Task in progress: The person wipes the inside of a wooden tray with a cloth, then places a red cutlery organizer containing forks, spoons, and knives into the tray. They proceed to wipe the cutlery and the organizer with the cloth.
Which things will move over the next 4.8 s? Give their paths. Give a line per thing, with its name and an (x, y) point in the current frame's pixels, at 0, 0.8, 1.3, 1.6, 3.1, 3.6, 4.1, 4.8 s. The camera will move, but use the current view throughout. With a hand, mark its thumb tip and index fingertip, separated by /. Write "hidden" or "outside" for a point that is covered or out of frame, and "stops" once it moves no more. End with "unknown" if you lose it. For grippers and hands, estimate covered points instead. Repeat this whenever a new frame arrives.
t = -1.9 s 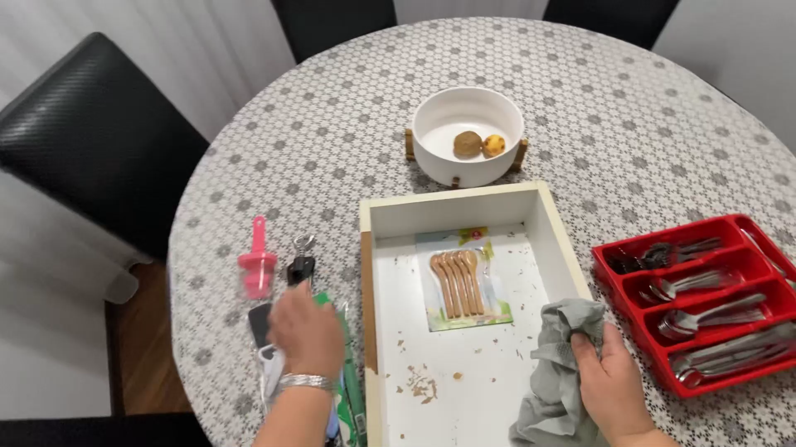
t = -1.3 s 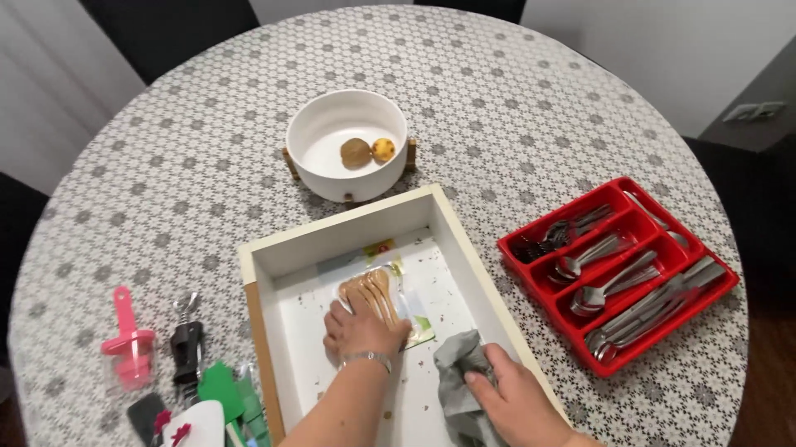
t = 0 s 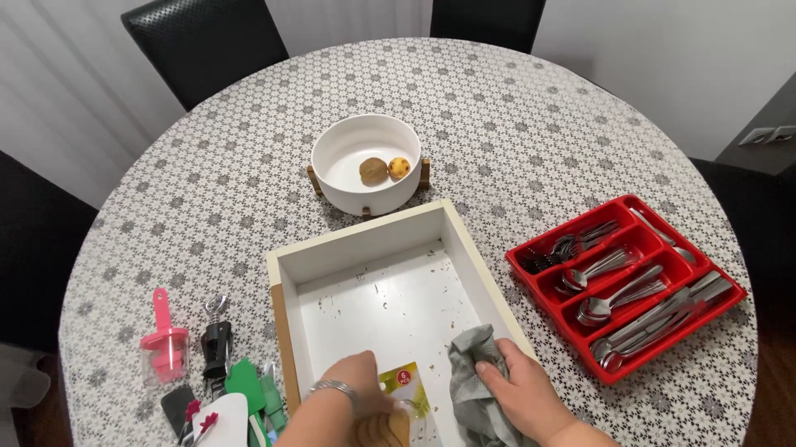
gray-green cloth: (479, 385) (466, 379) (455, 418) (427, 369) (358, 374) (462, 411) (459, 406) (341, 291)
pack of wooden spoons: (392, 416) outside (418, 380) outside hidden (184, 360) (211, 353) (213, 352)
left hand: (403, 409)/(374, 383) (360, 392)/(356, 406) (392, 426)/(397, 423) (398, 440)/(413, 397) unknown
right hand: (480, 365)/(484, 364) (480, 419)/(448, 367) outside (431, 415)/(408, 386) (387, 412)/(364, 381) (460, 377)/(460, 358) (460, 369)/(456, 345) (331, 340)/(327, 308)

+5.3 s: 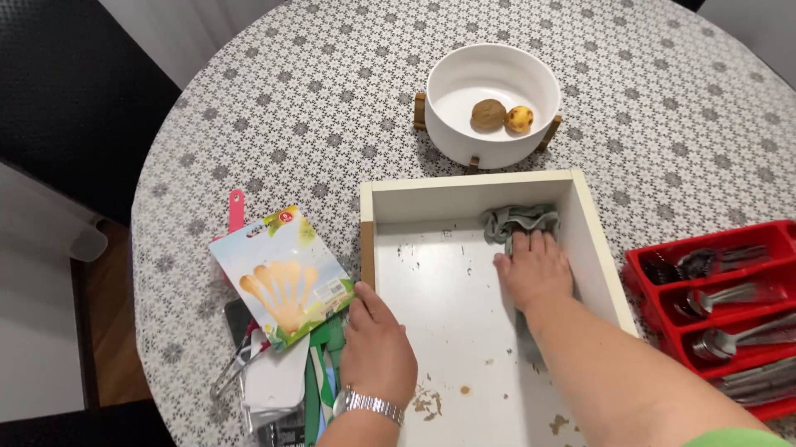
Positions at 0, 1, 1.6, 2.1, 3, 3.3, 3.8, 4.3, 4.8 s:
gray-green cloth: (520, 226) outside (388, 264) (532, 165) outside outside outside (395, 312) (495, 299)
left hand: (401, 329)/(357, 288) outside/(342, 439) (402, 399)/(399, 355) (408, 399)/(399, 414) (397, 398)/(391, 405) (402, 400)/(395, 399) (404, 425)/(397, 414) (408, 398)/(402, 407) (401, 391)/(397, 407)
right hand: (499, 256)/(517, 234) outside (397, 245)/(393, 229) (524, 191)/(509, 169) outside outside outside (388, 344)/(387, 305) (482, 251)/(497, 227)

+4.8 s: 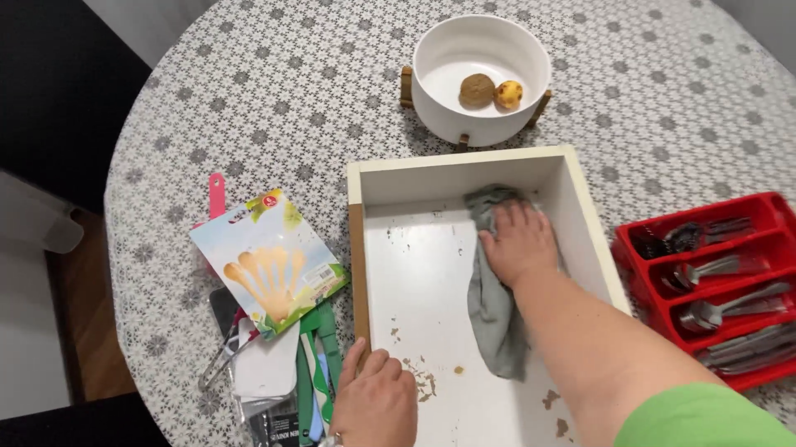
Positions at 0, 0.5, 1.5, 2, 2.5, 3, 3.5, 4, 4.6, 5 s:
gray-green cloth: (495, 283) (539, 443) (388, 243) (512, 219) (531, 446) outside outside outside (696, 435) (696, 435)
pack of wooden spoons: (269, 264) (269, 264) (269, 264) (269, 264) (269, 264) (269, 264) (269, 264) (269, 264) (278, 262) (272, 248)
left hand: (404, 382)/(400, 398) (394, 405)/(401, 423) (437, 387)/(411, 358) (427, 383)/(410, 369) (422, 396)/(405, 376) (408, 389)/(401, 377) (405, 391)/(395, 382) (395, 384)/(392, 380) (274, 294)/(239, 311) (252, 264)/(259, 273)
right hand: (481, 234)/(495, 209) (552, 442)/(545, 421) (376, 265)/(388, 248) (498, 236)/(520, 216) outside outside outside (738, 442)/(738, 432) (718, 407)/(708, 404) (662, 428)/(658, 403)

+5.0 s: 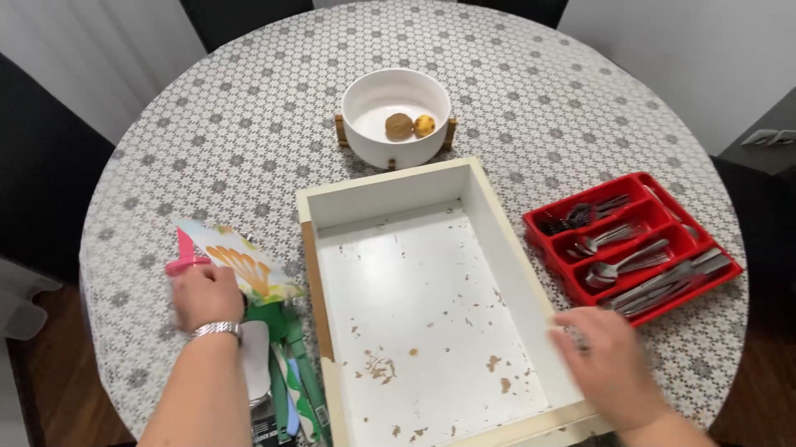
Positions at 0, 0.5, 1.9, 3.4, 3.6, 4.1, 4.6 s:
pack of wooden spoons: (239, 263) (397, 291) (418, 250) stops
red cutlery organizer with cutlery: (631, 248) (631, 248) (631, 248) (593, 247) (585, 246) (609, 253) (596, 214)
left hand: (221, 273)/(228, 283) (385, 305)/(384, 314) (356, 338)/(350, 317) (589, 244)/(557, 244) (579, 234)/(546, 245) (573, 236)/(566, 231) (522, 173)/(519, 184)
right hand: (550, 338)/(548, 323) (444, 332)/(426, 292) (587, 299)/(590, 300) (702, 267)/(717, 273) (695, 239)/(700, 243) (714, 238)/(705, 242) (737, 221)/(723, 241)

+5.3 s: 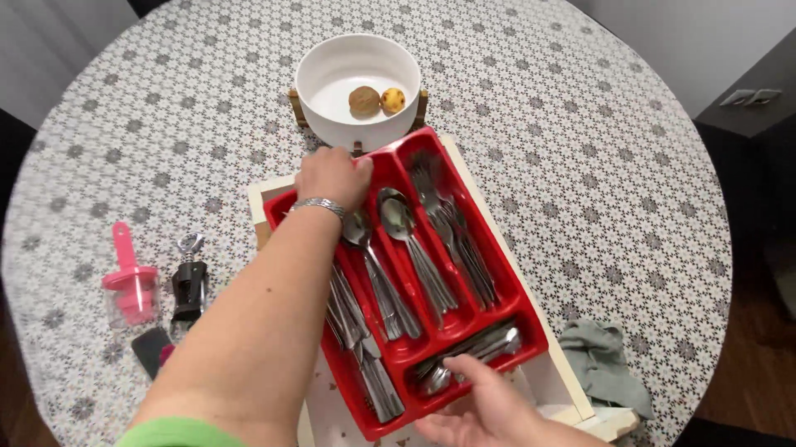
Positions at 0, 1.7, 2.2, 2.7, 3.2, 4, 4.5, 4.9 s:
gray-green cloth: (602, 366) (602, 366) (602, 366) (602, 366) (612, 339) outside outside (501, 364)
red cutlery organizer with cutlery: (410, 279) (425, 314) (417, 316) stops
small metal utensils with pink tops: (177, 397) (177, 397) (177, 397) (186, 365) (345, 347) hidden hidden (453, 367)
left hand: (364, 158)/(346, 168) (335, 340)/(343, 347) (349, 357)/(335, 306) (183, 392)/(177, 385) (351, 356)/(354, 320) (416, 385)/outside outside/(448, 424) (415, 382)/(436, 382)
right hand: (431, 354)/(429, 383) (532, 343)/(541, 331) (570, 314)/(566, 294) (582, 370)/(578, 316) (601, 303)/(612, 256) (455, 415)/(449, 399) (461, 424)/(440, 402) (496, 328)/(488, 314)

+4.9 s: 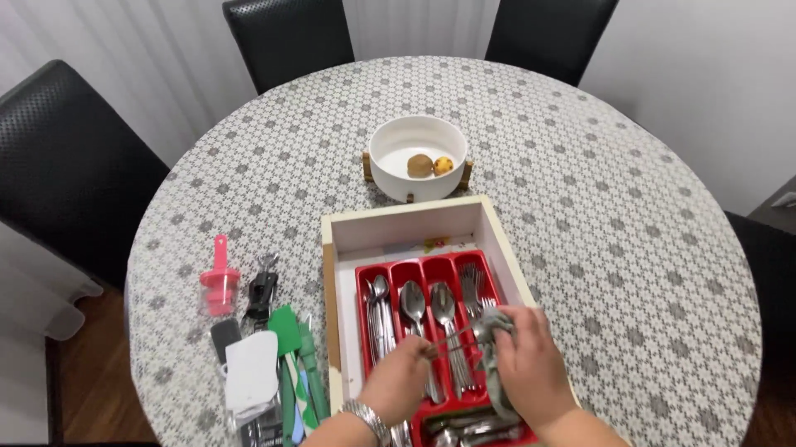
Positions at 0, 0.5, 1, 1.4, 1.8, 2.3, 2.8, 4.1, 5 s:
gray-green cloth: (494, 348) (566, 336) (539, 341) (531, 344) (532, 346) (536, 346) (536, 347) (533, 335) (453, 357)
small metal utensils with pink tops: (454, 340) (469, 313) (465, 305) (464, 301) (469, 302) (429, 212) (422, 231) (414, 239) (414, 239)
white plastic scraper: (252, 365) (252, 365) (252, 365) (252, 365) (252, 365) (252, 365) (252, 365) (259, 341) (442, 342)
left hand: (425, 358)/(442, 365) (456, 323)/(447, 325) (473, 325)/(452, 344) (472, 321)/(451, 331) (465, 326)/(449, 318) (419, 241)/(413, 233) (396, 243)/(406, 243) (277, 363)/(234, 351) (442, 363)/(463, 380)
right hand: (497, 329)/(492, 320) (588, 310)/(586, 302) (554, 309)/(552, 300) (544, 311)/(545, 299) (541, 315)/(541, 300) (543, 315)/(544, 302) (541, 314)/(542, 301) (534, 304)/(539, 293) (453, 352)/(455, 333)

